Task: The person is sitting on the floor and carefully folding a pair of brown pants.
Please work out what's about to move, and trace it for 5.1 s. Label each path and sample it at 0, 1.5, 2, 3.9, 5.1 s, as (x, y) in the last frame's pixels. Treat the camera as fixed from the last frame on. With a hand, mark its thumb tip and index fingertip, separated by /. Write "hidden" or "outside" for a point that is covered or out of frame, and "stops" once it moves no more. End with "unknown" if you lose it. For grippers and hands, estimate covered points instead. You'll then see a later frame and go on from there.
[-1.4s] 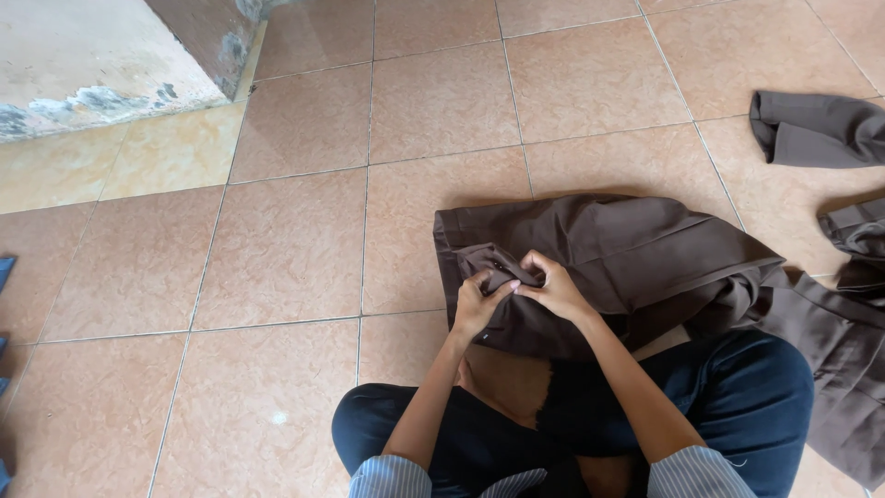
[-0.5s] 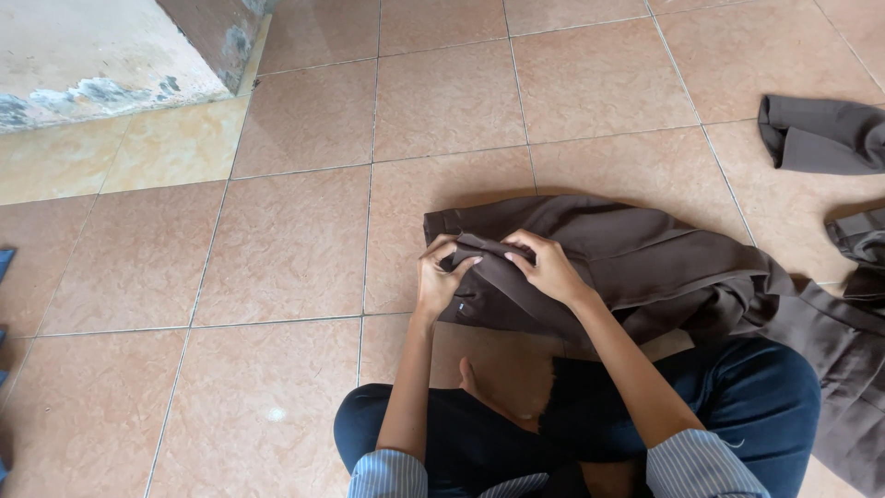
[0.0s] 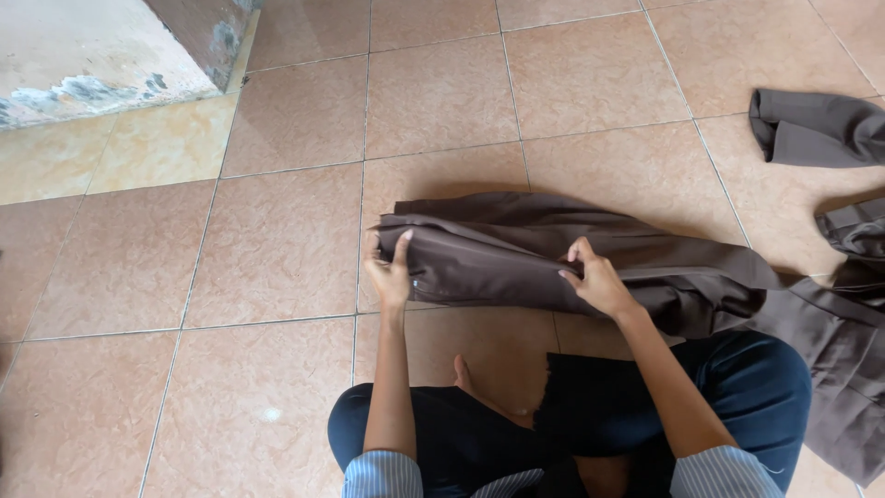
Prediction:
brown pants: (602, 260) (539, 272) (531, 282) (582, 225) (606, 249)
left hand: (420, 230)/(409, 233) (336, 237)/(315, 243) (331, 242)/(314, 245) (363, 288)/(371, 280) (424, 257)/(416, 253)
right hand: (563, 277)/(572, 258) (696, 236)/(698, 233) (675, 309)/(675, 312) (759, 256)/(762, 257) (473, 244)/(476, 236)

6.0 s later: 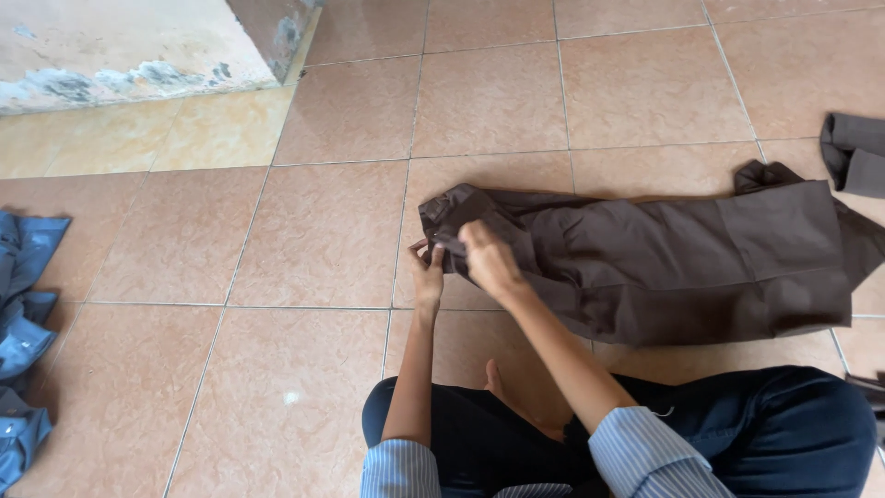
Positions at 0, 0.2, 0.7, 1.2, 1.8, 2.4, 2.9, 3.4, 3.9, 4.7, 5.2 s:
brown pants: (643, 267) (644, 258) (619, 261) (612, 251) (600, 243) (584, 257) (585, 260) (570, 262) (534, 252) (623, 234) (610, 245)
left hand: (438, 243)/(426, 240) (427, 234)/(422, 236) (398, 275)/(369, 280) (525, 326)/(541, 315) (489, 273)/(490, 262) (487, 267)/(466, 260) (551, 286)/(549, 269) (644, 268)/(651, 253) (496, 262)/(504, 250) (626, 260)/(625, 257) (571, 319)/(560, 307)
right hand: (479, 249)/(472, 231) (461, 271)/(448, 250) (592, 309)/(577, 304) (645, 299)/(644, 294) (672, 301)/(675, 297) (686, 265)/(699, 273) (662, 272)/(672, 281) (669, 286)/(675, 280) (684, 292)/(683, 290) unknown

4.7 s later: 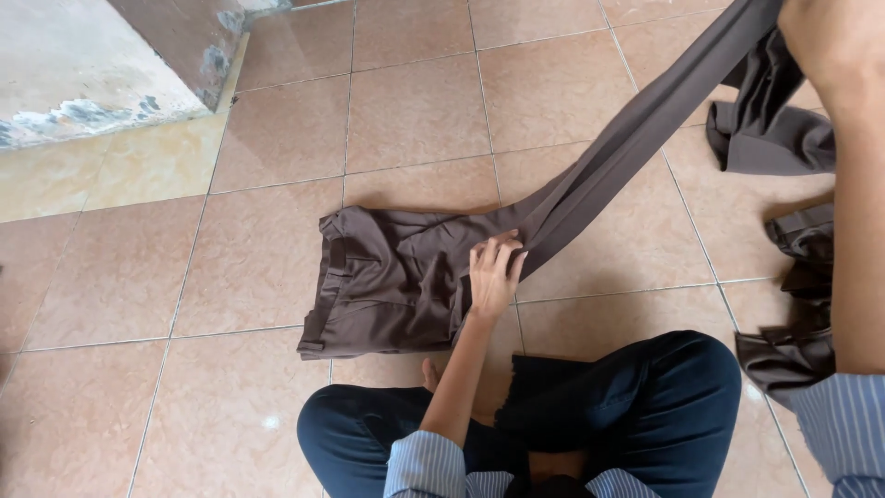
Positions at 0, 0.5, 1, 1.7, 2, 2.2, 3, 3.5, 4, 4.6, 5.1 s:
brown pants: (532, 228) (535, 239) (527, 239) (455, 121) (505, 250) (513, 257) (528, 261) (536, 260) (539, 258) (529, 262) (525, 259)
left hand: (523, 252)/(519, 249) (499, 311)/(487, 301) (344, 220)/(341, 218) (264, 207)/(254, 192) (397, 301)/(403, 290) (411, 316)/(421, 303) (391, 306)/(350, 305) (323, 303)/(320, 304) (293, 279)/(323, 269) (320, 286)/(313, 309) (312, 305)/(315, 327)

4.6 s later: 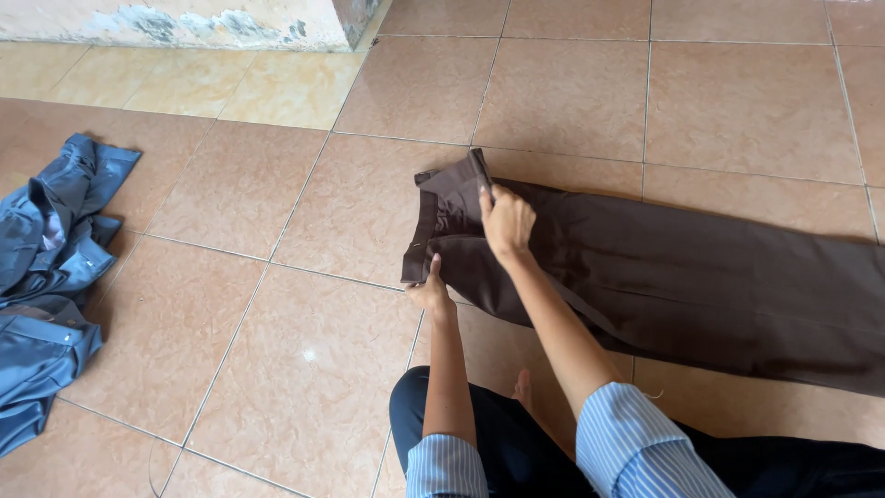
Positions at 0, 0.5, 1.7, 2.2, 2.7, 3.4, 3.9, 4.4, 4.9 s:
brown pants: (664, 284) (658, 278) (659, 272) (651, 279) (640, 283) stops
left hand: (432, 250)/(416, 269) (418, 266)/(413, 287) (516, 293)/(491, 274) (520, 295)/(496, 275) (521, 293)/(489, 276) (522, 289)/(489, 272) (548, 251)/(534, 228) (546, 248)/(529, 226) (546, 245)/(527, 224)
right hand: (479, 195)/(485, 198) (491, 316)/(464, 287) (637, 210)/(640, 206) (576, 187)/(574, 183) (528, 161)/(530, 153) (581, 220)/(584, 195) (595, 231)/(598, 209) (622, 196)/(625, 172) (564, 189)/(561, 171)

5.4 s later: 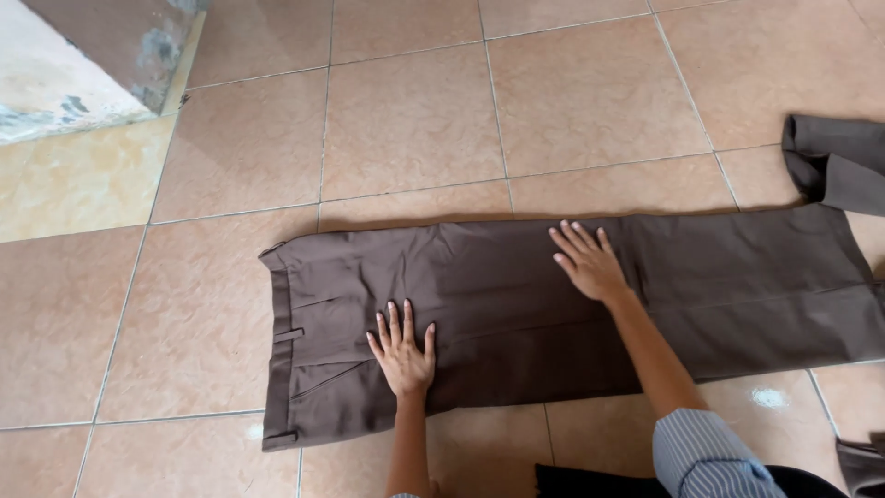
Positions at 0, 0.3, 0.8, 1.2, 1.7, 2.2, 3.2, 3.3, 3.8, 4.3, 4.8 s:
brown pants: (560, 308) (560, 308) (560, 308) (560, 308) (555, 318) (565, 315) (586, 311) stops
right hand: (557, 258)/(551, 233) (629, 220)/(641, 193) (630, 279)/(630, 244) (741, 229)/(759, 203) (884, 262)/outside outside (823, 317)/(851, 280) (778, 330)/(786, 292) (734, 309)/(746, 276) (638, 279)/(637, 247) (735, 281)/(760, 249)

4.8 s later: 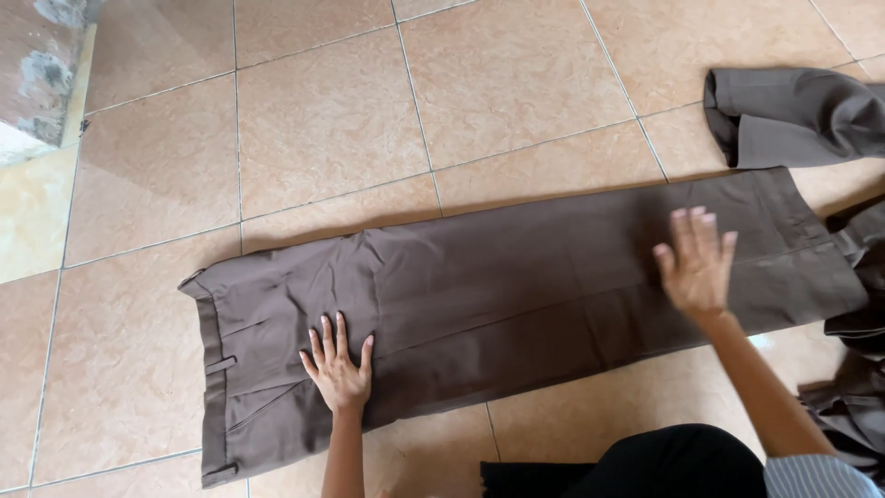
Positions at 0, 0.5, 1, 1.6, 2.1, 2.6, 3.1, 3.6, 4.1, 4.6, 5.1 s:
brown pants: (526, 297) (526, 297) (508, 308) (487, 360) (452, 337) (434, 329) (425, 318) (498, 376) (464, 351) (447, 327) (481, 355)
left hand: (372, 342)/(338, 318) (374, 343)/(330, 318) (537, 410)/(528, 370) (521, 310)/(529, 289) (488, 299)/(472, 280) (429, 345)/(414, 321) (467, 398)/(441, 361) (557, 388)/(553, 362) (427, 322)/(418, 303) (343, 359)/(330, 357) (400, 358)/(385, 349)
right hand: (661, 255)/(680, 221) (767, 304)/(825, 295) (795, 300)/(785, 308) (670, 305)/(679, 287) (511, 379)/(493, 345) (563, 327)/(576, 298) (583, 308)/(607, 300) (629, 310)/(640, 292) (407, 387)/(405, 352) (478, 361)/(501, 333) (549, 340)/(569, 320)

